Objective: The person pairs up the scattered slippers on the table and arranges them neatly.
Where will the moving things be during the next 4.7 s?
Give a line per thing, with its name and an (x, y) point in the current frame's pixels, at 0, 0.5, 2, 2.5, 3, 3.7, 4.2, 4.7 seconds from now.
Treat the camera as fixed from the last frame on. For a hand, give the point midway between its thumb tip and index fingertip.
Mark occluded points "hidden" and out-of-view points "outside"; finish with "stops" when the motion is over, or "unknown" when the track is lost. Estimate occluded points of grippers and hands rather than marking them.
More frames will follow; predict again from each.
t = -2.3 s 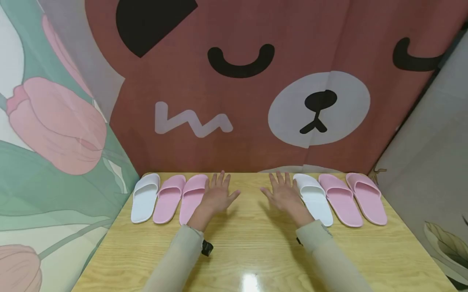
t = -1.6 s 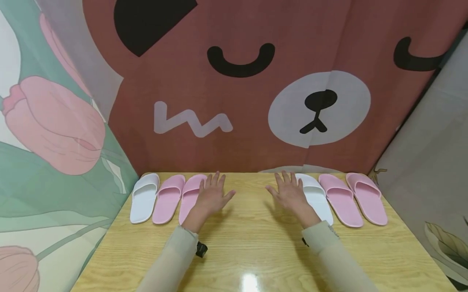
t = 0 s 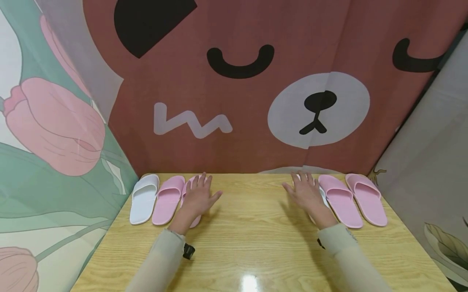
left hand: (218, 184) (215, 185) (209, 185) (207, 185) unknown
right hand: (291, 178) (295, 178) (305, 177) (311, 177) (314, 177) (320, 179) (324, 179) (328, 178)

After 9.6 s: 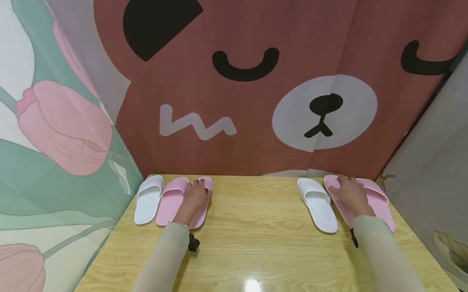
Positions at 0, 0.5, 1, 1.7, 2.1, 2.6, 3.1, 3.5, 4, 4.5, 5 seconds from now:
pink slipper: (199, 202) (201, 201) (202, 198) (205, 197) (208, 197) (211, 197) (213, 197) (215, 198) (219, 198) (222, 199) (225, 199)
pink slipper: (344, 202) (344, 199) (341, 197) (332, 196) (325, 196) (318, 197) (310, 197) (302, 197) (293, 198) (287, 199) (282, 200)
left hand: (208, 185) (210, 183) (211, 181) (214, 180) (217, 179) (219, 180) (222, 180) (223, 180) (227, 180) (231, 181) (234, 182)
right hand: (337, 183) (337, 179) (334, 177) (325, 175) (319, 175) (312, 175) (304, 176) (296, 176) (287, 178) (281, 179) (277, 180)

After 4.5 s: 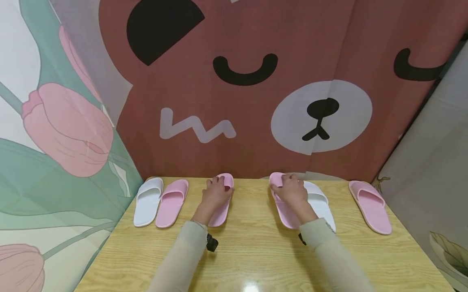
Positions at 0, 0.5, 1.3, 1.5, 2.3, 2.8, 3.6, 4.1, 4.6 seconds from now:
pink slipper: (222, 200) (224, 201) (229, 202) (230, 202) (233, 203) (235, 203) (238, 204) stops
pink slipper: (285, 200) (281, 201) (275, 202) (273, 202) (269, 202) (267, 203) stops
left hand: (230, 183) (233, 184) (238, 185) (239, 186) (242, 187) (244, 187) (247, 187) stops
right hand: (279, 181) (275, 182) (271, 183) (269, 184) (265, 184) (263, 185) stops

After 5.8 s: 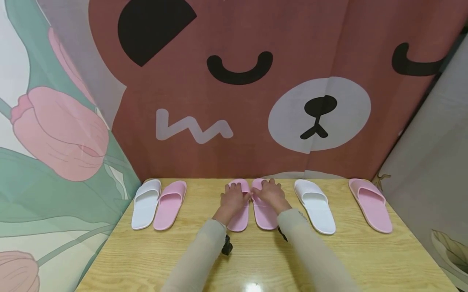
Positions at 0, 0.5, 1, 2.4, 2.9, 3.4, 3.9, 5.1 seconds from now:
left hand: (247, 189) (246, 189) (244, 189) (231, 188) (224, 188) (219, 187) (213, 187) (188, 189)
right hand: (260, 186) (260, 186) (263, 187) (272, 185) (278, 184) (285, 184) (294, 183) (320, 183)

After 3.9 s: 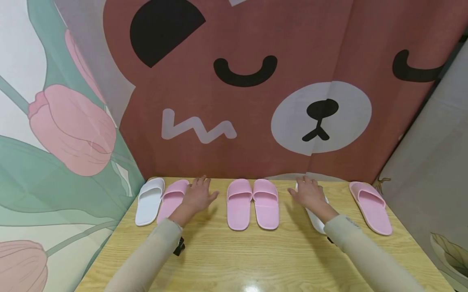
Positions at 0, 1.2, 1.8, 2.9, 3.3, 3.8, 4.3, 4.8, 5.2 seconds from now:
left hand: (215, 186) (191, 188) (187, 188) stops
right hand: (295, 183) (320, 185) (335, 186) (358, 190) (360, 188) stops

